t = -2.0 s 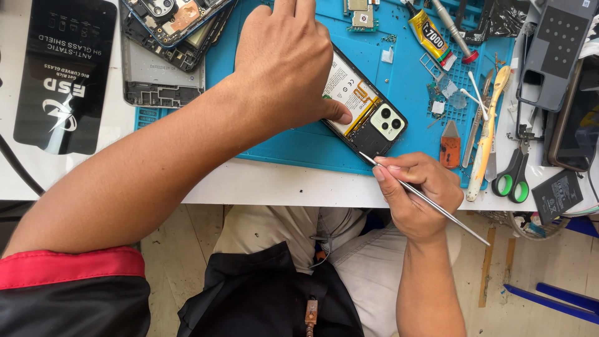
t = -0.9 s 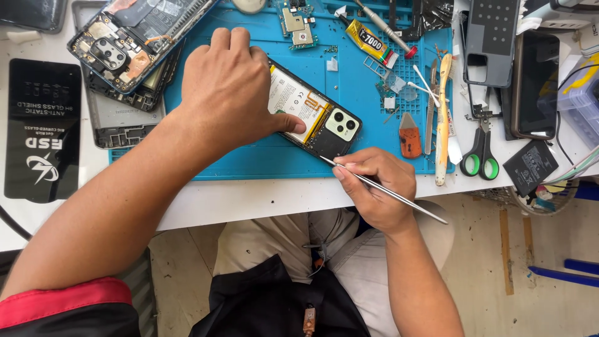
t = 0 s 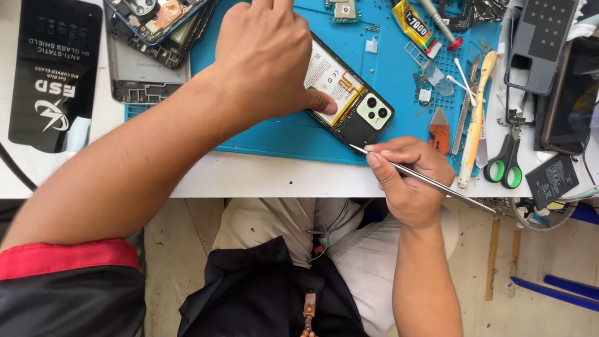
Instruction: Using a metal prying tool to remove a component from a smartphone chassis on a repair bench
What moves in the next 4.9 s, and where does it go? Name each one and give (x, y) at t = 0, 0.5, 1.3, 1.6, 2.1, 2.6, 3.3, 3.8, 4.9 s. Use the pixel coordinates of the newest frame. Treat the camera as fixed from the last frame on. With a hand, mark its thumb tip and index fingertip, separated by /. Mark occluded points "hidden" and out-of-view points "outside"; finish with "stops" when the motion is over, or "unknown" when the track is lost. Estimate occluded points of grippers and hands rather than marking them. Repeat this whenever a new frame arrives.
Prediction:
long silver metal tweezers: (423, 179) (412, 178) (419, 166) (407, 169) (418, 169) (423, 165) (403, 170) (427, 167) (410, 164)
left hand: (336, 110)/(292, 43) (336, 113)/(287, 68) (337, 114)/(292, 56) (338, 114)/(288, 61) (338, 113)/(290, 57) (337, 115)/(286, 66) (335, 115)/(285, 62) (335, 113)/(292, 40) (337, 113)/(286, 59)
right hand: (371, 153)/(386, 161) (352, 149)/(369, 157) (360, 146)/(374, 153) (349, 143)/(367, 154) (356, 144)/(373, 153) (359, 140)/(375, 147) (342, 144)/(357, 148) (370, 139)/(398, 137) (364, 147)/(376, 153)

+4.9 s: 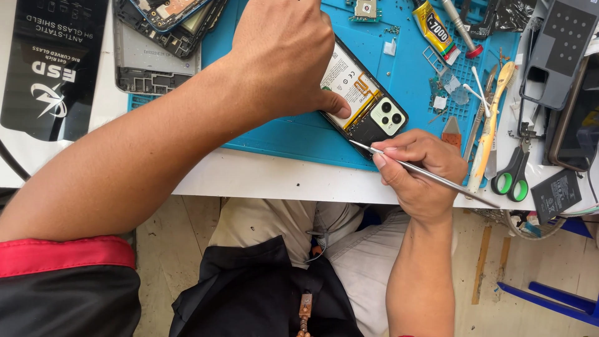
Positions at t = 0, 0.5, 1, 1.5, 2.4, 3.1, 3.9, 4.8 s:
long silver metal tweezers: (424, 173) (424, 171) (414, 176) (421, 174) (412, 173) (419, 172) (410, 180) (405, 181)
left hand: (350, 115)/(301, 55) (350, 115)/(299, 61) (350, 115)/(301, 59) (350, 115)/(303, 60) (351, 115)/(300, 65) (350, 114)/(302, 59) (348, 116)/(299, 66) (347, 116)/(299, 71)
right hand: (377, 152)/(389, 160) (378, 149)/(391, 152) (368, 150)/(380, 157) (372, 148)/(384, 157) (355, 145)/(366, 151) (360, 142)/(374, 152) (351, 145)/(365, 151) (348, 144)/(362, 152)

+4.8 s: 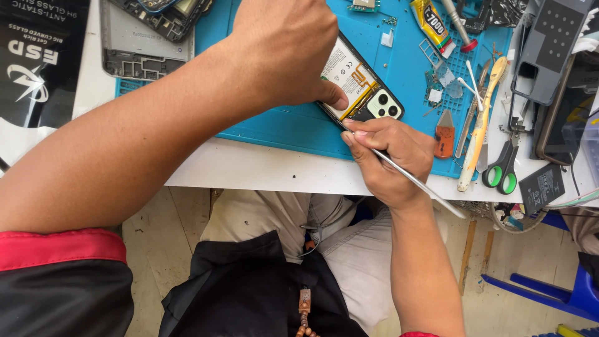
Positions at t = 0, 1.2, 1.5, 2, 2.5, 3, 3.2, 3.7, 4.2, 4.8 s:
long silver metal tweezers: (402, 171) (381, 185) (398, 176) (427, 171) (427, 172) (423, 171) (422, 171) (422, 171) (426, 173) (426, 174)
left hand: (344, 107)/(295, 59) (341, 104)/(292, 56) (343, 105)/(293, 52) (325, 121)/(345, 120) (332, 109)/(317, 113) (333, 109)/(318, 113) (330, 113)/(309, 107) (331, 106)/(317, 111) (338, 108)/(319, 118) (345, 110)/(320, 121)
right hand: (345, 134)/(359, 142) (340, 138)/(349, 142) (351, 133)/(364, 140) (383, 124)/(397, 132) (380, 124)/(397, 131) (375, 125)/(391, 130) stops

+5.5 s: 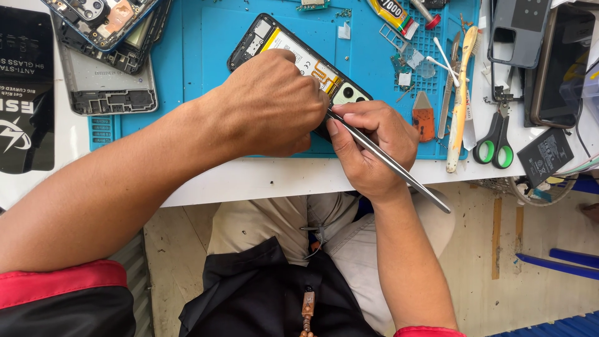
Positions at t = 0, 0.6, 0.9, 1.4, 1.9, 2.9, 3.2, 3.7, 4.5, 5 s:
long silver metal tweezers: (388, 160) (384, 158) (382, 158) (381, 157) (380, 155) (378, 156) (380, 155) (379, 154) (379, 153) (381, 159)
left hand: (301, 117)/(284, 119) (295, 118)/(276, 110) (287, 116)/(289, 110) (285, 133)/(303, 138) (290, 153)/(302, 151) (264, 181)/(252, 174) (264, 177)/(265, 162) (282, 229)/(270, 219) (303, 210)/(332, 242) (291, 63)/(282, 38)
right hand: (332, 120)/(348, 123) (330, 119)/(346, 121) (329, 118)/(344, 121) (326, 118)/(343, 120) (324, 118)/(342, 119) (323, 117)/(339, 119) (325, 117)/(341, 119) (322, 117)/(340, 118) (322, 115)/(341, 118) (341, 112)/(355, 110)

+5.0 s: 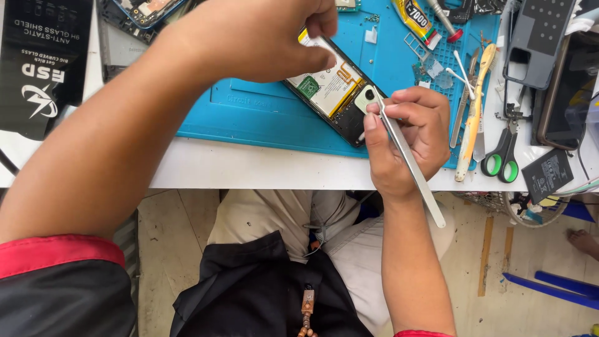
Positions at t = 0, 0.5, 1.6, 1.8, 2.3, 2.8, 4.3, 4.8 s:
long silver metal tweezers: (408, 161) (402, 146) (392, 131) (397, 138) (402, 143) (399, 142) stops
left hand: (326, 61)/(320, 37) (305, 86)/(289, 18) (306, 87)/(290, 12) (302, 87)/(294, 14) (288, 82)/(299, 12) (286, 81)/(298, 12) (304, 110)/(295, 13) (308, 111)/(297, 15)
right hand: (373, 112)/(387, 112) (355, 117)/(367, 119) (352, 120)/(363, 115) (357, 124)/(369, 123) (359, 126)/(371, 126) (359, 128)/(371, 130) (356, 123)/(370, 131) (354, 121)/(369, 131)

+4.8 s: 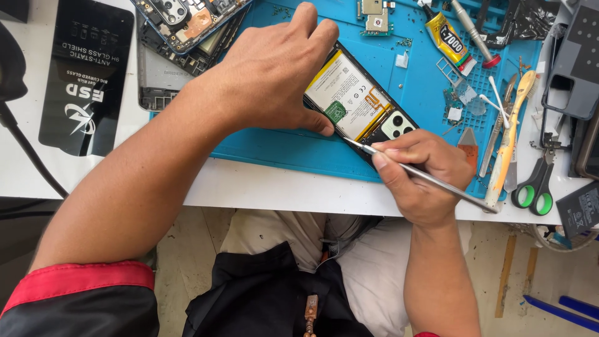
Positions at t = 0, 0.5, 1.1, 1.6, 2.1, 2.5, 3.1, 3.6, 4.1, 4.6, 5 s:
long silver metal tweezers: (420, 174) (417, 180) (416, 174) (410, 173) (407, 175) (413, 179) (411, 178) (409, 177) (412, 176) (404, 175) (413, 175)
right hand: (377, 152)/(392, 163) (375, 154)/(388, 164) (374, 152)/(388, 158) (370, 150)/(384, 157) (364, 152)/(376, 157) (369, 155)/(381, 162) (368, 152)/(381, 156) (365, 151)/(379, 157) (368, 149)/(381, 160) (361, 149)/(375, 157) (368, 148)/(384, 159)

